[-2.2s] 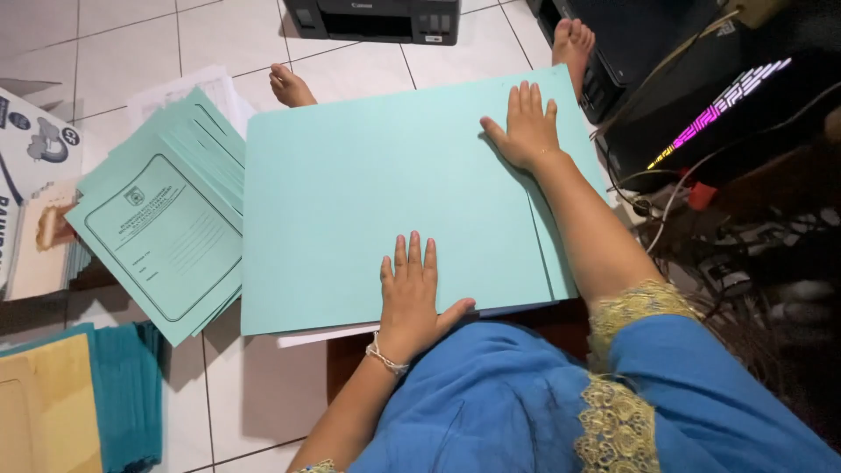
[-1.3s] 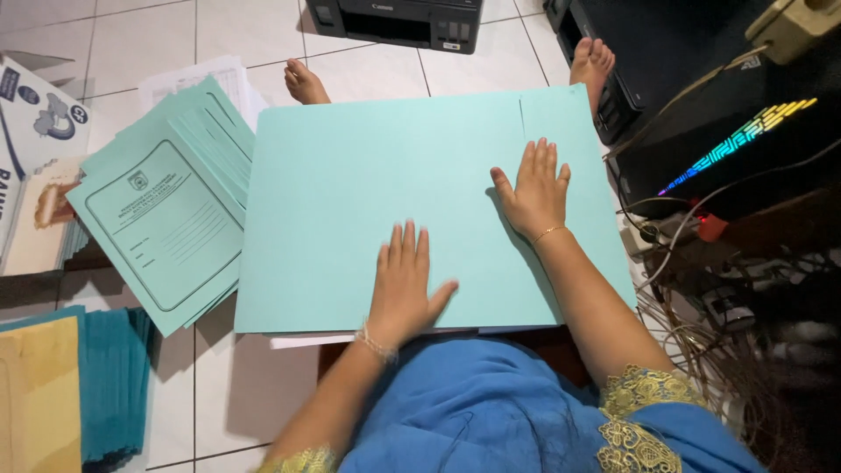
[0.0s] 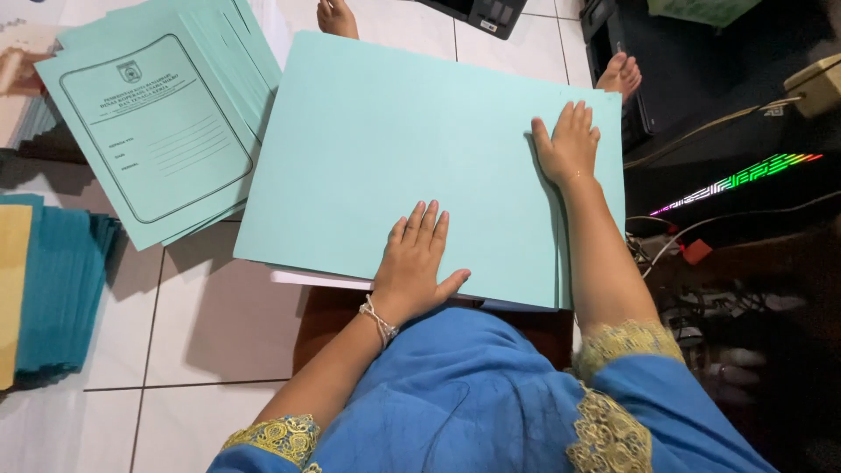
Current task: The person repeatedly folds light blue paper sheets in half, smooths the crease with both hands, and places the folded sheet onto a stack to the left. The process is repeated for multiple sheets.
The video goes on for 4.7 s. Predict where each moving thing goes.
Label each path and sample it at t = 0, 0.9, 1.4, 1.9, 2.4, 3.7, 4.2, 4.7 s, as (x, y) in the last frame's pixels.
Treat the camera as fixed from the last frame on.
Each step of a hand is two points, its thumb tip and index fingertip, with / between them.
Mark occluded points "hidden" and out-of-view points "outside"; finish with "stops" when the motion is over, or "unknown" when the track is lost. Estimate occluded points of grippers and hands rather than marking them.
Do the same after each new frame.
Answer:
light blue printed paper folder sheet: (420, 177) (420, 174) (502, 154) (503, 177) (500, 185) (504, 181) (501, 175) (500, 173)
left hand: (470, 274)/(446, 217) (240, 227)/(224, 216) (537, 293)/(538, 222) (488, 246)/(461, 191) (487, 258)/(463, 197) (484, 281)/(470, 228) (484, 260)/(469, 211) (475, 216)/(458, 173)
right hand: (535, 118)/(570, 105) (506, 265)/(541, 230) (608, 259)/(587, 219) (551, 259)/(577, 220) (509, 120)/(542, 91) (516, 120)/(539, 98) (521, 243)/(542, 212) (527, 168)/(548, 144)

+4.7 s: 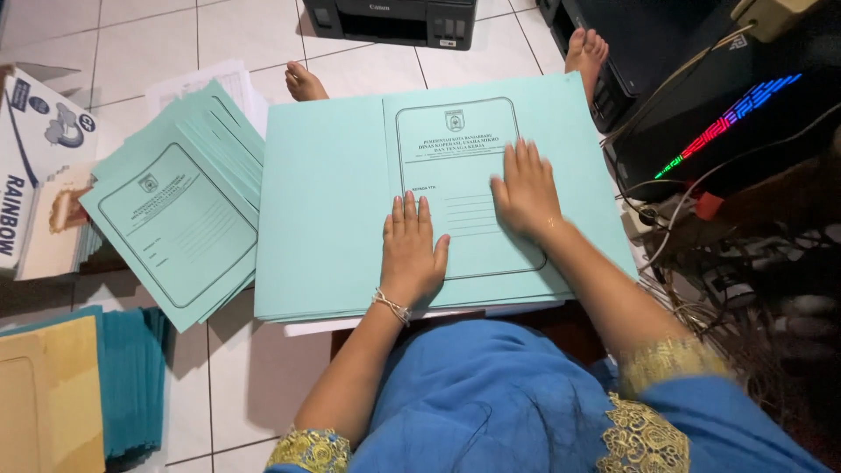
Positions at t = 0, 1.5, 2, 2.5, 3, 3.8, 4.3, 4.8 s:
light blue printed paper folder sheet: (465, 189) (471, 197) (478, 197) stops
left hand: (447, 238)/(423, 202) (460, 271)/(441, 230) (449, 264)/(423, 225) (455, 167)/(420, 142) (483, 270)/(462, 231) (448, 267)/(421, 229) (449, 152)/(420, 126) (491, 279)/(474, 235)
right hand: (491, 177)/(508, 147) (489, 266)/(502, 231) (493, 112)/(510, 86) (523, 273)/(534, 236) (492, 277)/(515, 235) (486, 119)/(511, 93) (512, 271)/(533, 228) (479, 280)/(494, 236)

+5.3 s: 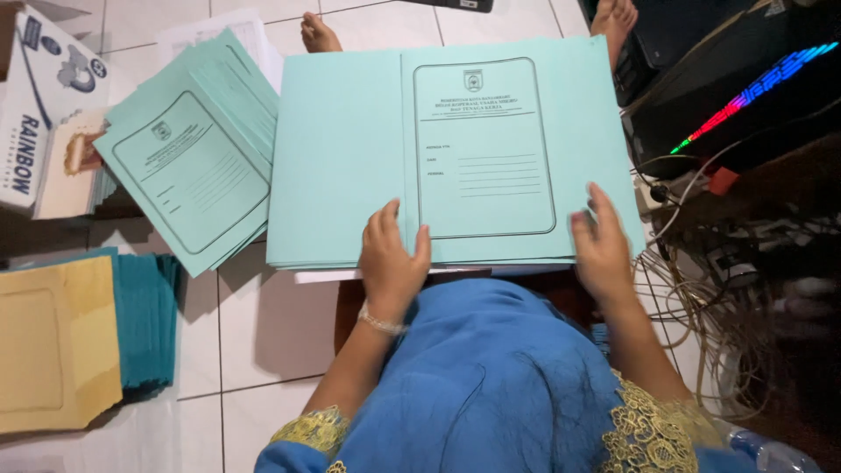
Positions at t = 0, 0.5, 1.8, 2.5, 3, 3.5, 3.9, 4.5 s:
light blue printed paper folder sheet: (484, 150) (479, 153) (299, 158) (184, 162) (169, 164) stops
left hand: (424, 230)/(396, 202) (417, 256)/(403, 248) (244, 271)/(236, 265) (187, 242)/(179, 257) (431, 199)/(389, 149) (454, 207)/(416, 160) (460, 176)/(413, 138) (467, 148)/(436, 109)
right hand: (574, 216)/(592, 186) (562, 241)/(569, 225) (381, 215)/(390, 180) (294, 196)/(284, 181) (558, 205)/(570, 176) (498, 112)/(534, 82) (519, 97)/(555, 71) (536, 214)/(571, 180)

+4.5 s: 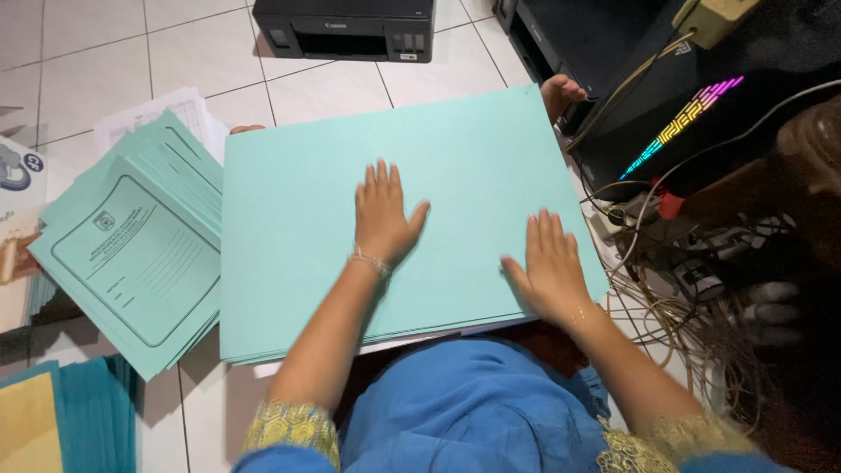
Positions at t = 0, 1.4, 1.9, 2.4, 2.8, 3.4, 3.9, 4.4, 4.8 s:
light blue printed paper folder sheet: (394, 221) (405, 209) (390, 211) (377, 218) (373, 221) (375, 223) (348, 229) (384, 203) (424, 211)
left hand: (429, 203)/(394, 170) (459, 311)/(409, 246) (456, 311)/(408, 246) (448, 306)/(404, 247) (451, 309)/(404, 250) (229, 318)/(209, 328) (183, 321)/(169, 315) (434, 382)/(423, 302) (417, 229)/(379, 185)
right hand: (503, 258)/(531, 220) (545, 288)/(560, 250) (494, 260)/(516, 225) (459, 123)/(486, 97) (493, 288)/(522, 245) (445, 127)/(478, 109) (460, 119)/(457, 123) (502, 108)/(485, 85) (498, 93)/(496, 88)

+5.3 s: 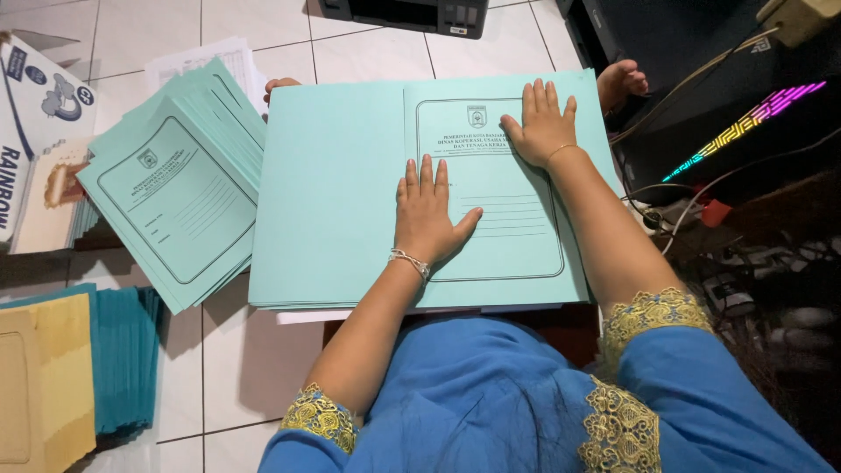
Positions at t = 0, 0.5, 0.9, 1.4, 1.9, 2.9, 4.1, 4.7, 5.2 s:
light blue printed paper folder sheet: (486, 192) (500, 203) (490, 197) (483, 191) (482, 196) (487, 194) (488, 202) stops
left hand: (480, 210)/(441, 163) (471, 125)/(435, 99) (488, 252)/(473, 210) (457, 256)/(435, 215) (453, 147)/(426, 117) (496, 273)/(495, 229) (455, 125)/(429, 100) (491, 260)/(474, 222) (463, 261)/(440, 219)
right hand: (503, 117)/(528, 86) (531, 304)/(544, 262) (498, 299)/(520, 248) (496, 196)/(528, 161) (494, 103)/(524, 83) (498, 267)/(500, 231) (515, 137)/(531, 111) (510, 265)/(525, 230) (502, 162)/(522, 135)

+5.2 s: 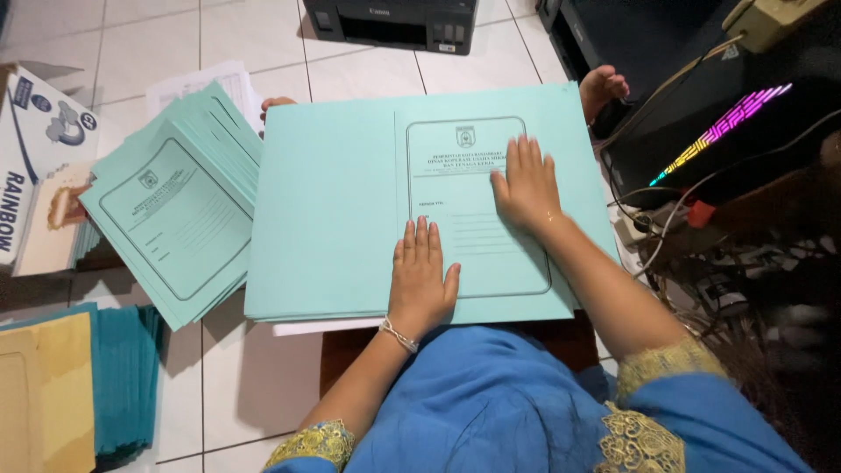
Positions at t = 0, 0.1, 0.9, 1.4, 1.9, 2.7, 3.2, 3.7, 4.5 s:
light blue printed paper folder sheet: (476, 210) (476, 211) (481, 213) (483, 206) (480, 199) (361, 217) (167, 233) (134, 228) (142, 211)
left hand: (458, 267)/(434, 227) (458, 268)/(434, 229) (445, 142)/(420, 118) (495, 287)/(493, 244) (444, 265)/(424, 228) (349, 323)/(339, 326) (173, 317)/(170, 326) (211, 291)/(185, 292) (448, 272)/(412, 221)
right hand: (493, 171)/(511, 144) (493, 129)/(510, 105) (515, 244)/(532, 210) (503, 277)/(518, 240) (536, 268)/(550, 232) (486, 273)/(492, 243) (268, 211)/(267, 200) (309, 258)/(295, 235) (486, 231)/(514, 193)

